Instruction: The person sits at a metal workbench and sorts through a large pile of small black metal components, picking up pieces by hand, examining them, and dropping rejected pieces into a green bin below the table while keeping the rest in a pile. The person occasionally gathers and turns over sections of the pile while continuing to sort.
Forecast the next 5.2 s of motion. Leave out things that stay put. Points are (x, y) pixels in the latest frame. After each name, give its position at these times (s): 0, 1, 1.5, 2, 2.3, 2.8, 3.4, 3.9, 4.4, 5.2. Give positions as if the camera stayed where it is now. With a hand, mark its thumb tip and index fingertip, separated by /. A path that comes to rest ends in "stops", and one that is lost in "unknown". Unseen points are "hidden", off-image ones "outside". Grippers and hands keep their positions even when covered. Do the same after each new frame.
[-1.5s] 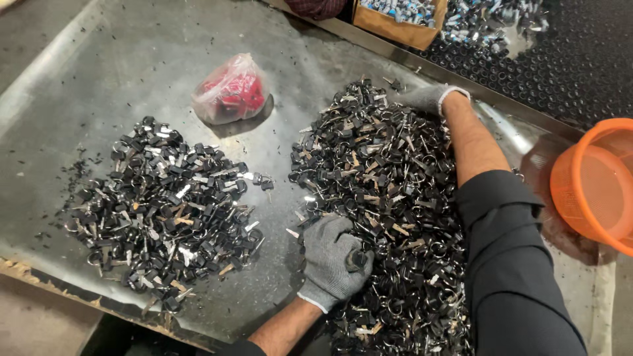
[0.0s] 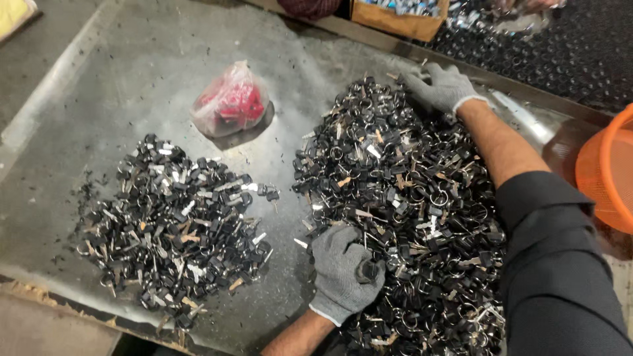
large pile of black-headed keys: (405, 213) (424, 241) (423, 253) (429, 231) (431, 257) (424, 254) (408, 223) (418, 246) (430, 267) (410, 230)
metal cylinder tool: (367, 272) (370, 271) (374, 266) (376, 268) (361, 257) (368, 260) (363, 263) (360, 260) (358, 256) (361, 261)
left hand: (380, 266)/(365, 258) (385, 266)/(366, 260) (388, 265)/(373, 234) (388, 266)/(371, 250) (376, 257)/(356, 245) (383, 255)/(362, 248) (376, 258)/(358, 248) (375, 256)/(356, 245) (373, 258)/(359, 245) (377, 262)/(358, 250)
right hand: (400, 81)/(420, 72) (476, 214)/(467, 184) (306, 251)/(301, 226) (313, 210)/(324, 208) (369, 222)/(394, 215) (386, 180)/(405, 165) (307, 123)/(327, 103) (348, 177)/(360, 157) (429, 241)/(442, 206) (385, 117)/(402, 94)

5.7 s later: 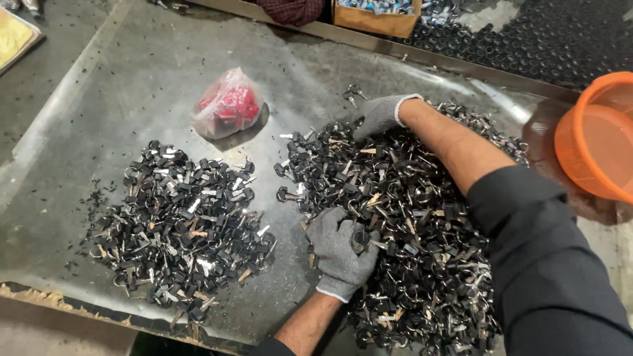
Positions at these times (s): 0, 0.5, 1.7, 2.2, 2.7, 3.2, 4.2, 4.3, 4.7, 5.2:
large pile of black-headed keys: (410, 218) (414, 217) (411, 210) (424, 216) (423, 219) (415, 215) (423, 211) (423, 216) (424, 207) (424, 216)
left hand: (374, 237)/(358, 226) (377, 233)/(356, 227) (378, 232)/(356, 228) (375, 230)/(355, 229) (365, 225)/(349, 230) (379, 231)/(363, 233) (381, 237)/(363, 230) (381, 233)/(363, 234) stops
right hand: (354, 143)/(353, 129) (430, 168)/(426, 145) (316, 116)/(335, 88) (295, 205)/(286, 165) (356, 167)/(357, 158) (464, 184)/(474, 165) (313, 190)/(327, 187) (309, 185)/(319, 179) (293, 187)/(290, 165) (373, 175)/(374, 158)

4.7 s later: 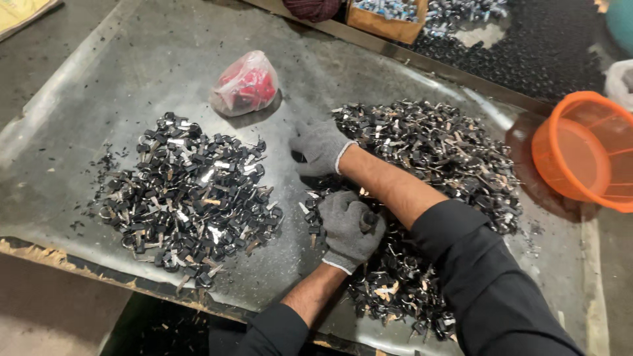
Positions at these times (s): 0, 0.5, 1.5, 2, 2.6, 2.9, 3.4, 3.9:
metal cylinder tool: (368, 221) (369, 221) (328, 168) (295, 300) (307, 291) (305, 305) (306, 302) hidden
left hand: (381, 217)/(366, 215) (383, 215)/(368, 212) (352, 158)/(329, 144) (323, 293)/(307, 293) (320, 295)/(308, 284) (321, 291)/(309, 279) (317, 303)/(308, 287) (368, 289)/(380, 272)
right hand: (298, 173)/(296, 152) (377, 162)/(378, 148) (488, 269)/(494, 263) (438, 321)/(489, 303) (416, 328)/(468, 298) (417, 334)/(460, 305) (420, 332)/(457, 305) (414, 295)/(464, 270)

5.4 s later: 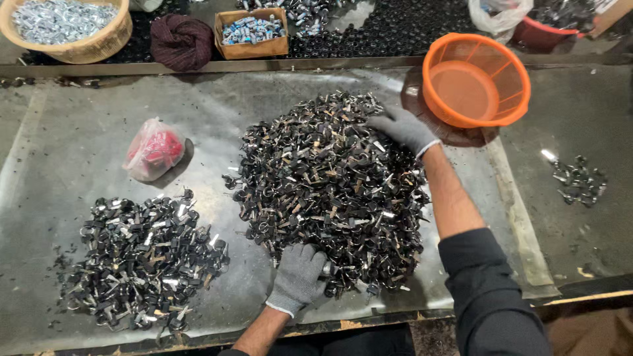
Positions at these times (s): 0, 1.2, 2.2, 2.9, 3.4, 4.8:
large pile of black-headed keys: (334, 190) (327, 203) (330, 190) (330, 199) (332, 203) (334, 191)
right hand: (366, 123)/(373, 109) (312, 105)/(331, 96) (341, 164)/(346, 146) (318, 94)/(332, 84) (311, 109)/(313, 103) (392, 103)/(396, 102)

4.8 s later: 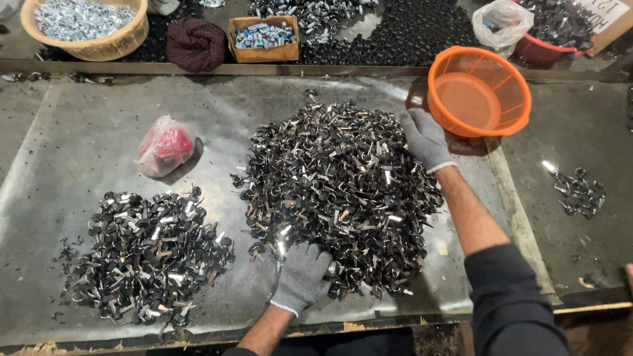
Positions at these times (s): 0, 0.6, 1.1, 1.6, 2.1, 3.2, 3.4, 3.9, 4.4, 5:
metal cylinder tool: (329, 267) (327, 272) (328, 267) (329, 267) (327, 269) (330, 265) (332, 266) (324, 274) (318, 299) (280, 268)
left hand: (329, 273)/(325, 262) (328, 279)/(323, 266) (327, 279)/(323, 263) (328, 275)/(326, 260) (327, 278)/(323, 262) (328, 273)/(326, 255) (329, 271)/(327, 257) (324, 277)/(322, 259) (332, 301)/(319, 283) (208, 307)/(173, 296)
right hand: (400, 111)/(404, 111) (348, 117)/(360, 108) (367, 131)/(363, 124) (337, 175)/(351, 142) (427, 126)/(428, 134) (381, 193)/(398, 163) (472, 192)/(481, 188) (431, 203)/(445, 196) (314, 313)/(308, 288) (278, 282)/(293, 265)

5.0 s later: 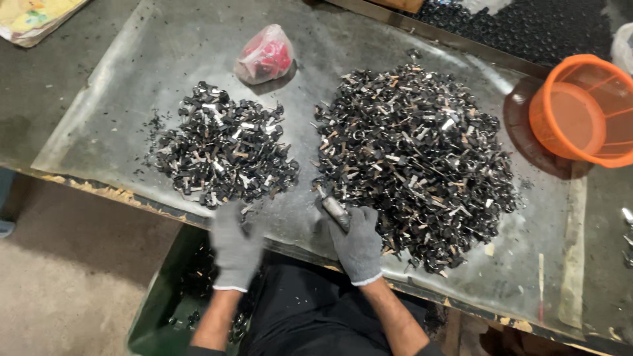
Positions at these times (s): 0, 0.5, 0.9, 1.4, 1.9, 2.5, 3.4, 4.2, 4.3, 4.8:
small pile of black-headed keys: (226, 146) (224, 150) (229, 157) (198, 211) (239, 109) (246, 135) hidden hidden hidden hidden
metal cylinder tool: (335, 211) (335, 214) (335, 214) (335, 214) (335, 214) (335, 214) (335, 214) (310, 238) (310, 231) (301, 231)
left hand: (261, 220)/(235, 198) (170, 133)/(140, 121) (234, 150)/(226, 127) (192, 224)/(186, 197) (193, 135)/(165, 115) (255, 121)/(254, 97) (212, 247)/(204, 237) (294, 235)/(287, 223) (294, 235)/(287, 222) (297, 226)/(283, 207)
right hand: (327, 223)/(345, 214) (246, 222)/(266, 165) (240, 211)/(243, 146) (199, 269)/(195, 216) (250, 151)/(280, 114) (231, 155)/(241, 107) (222, 271)/(222, 243) (323, 242)/(321, 235) (315, 237)/(319, 230) (311, 238)/(314, 216)

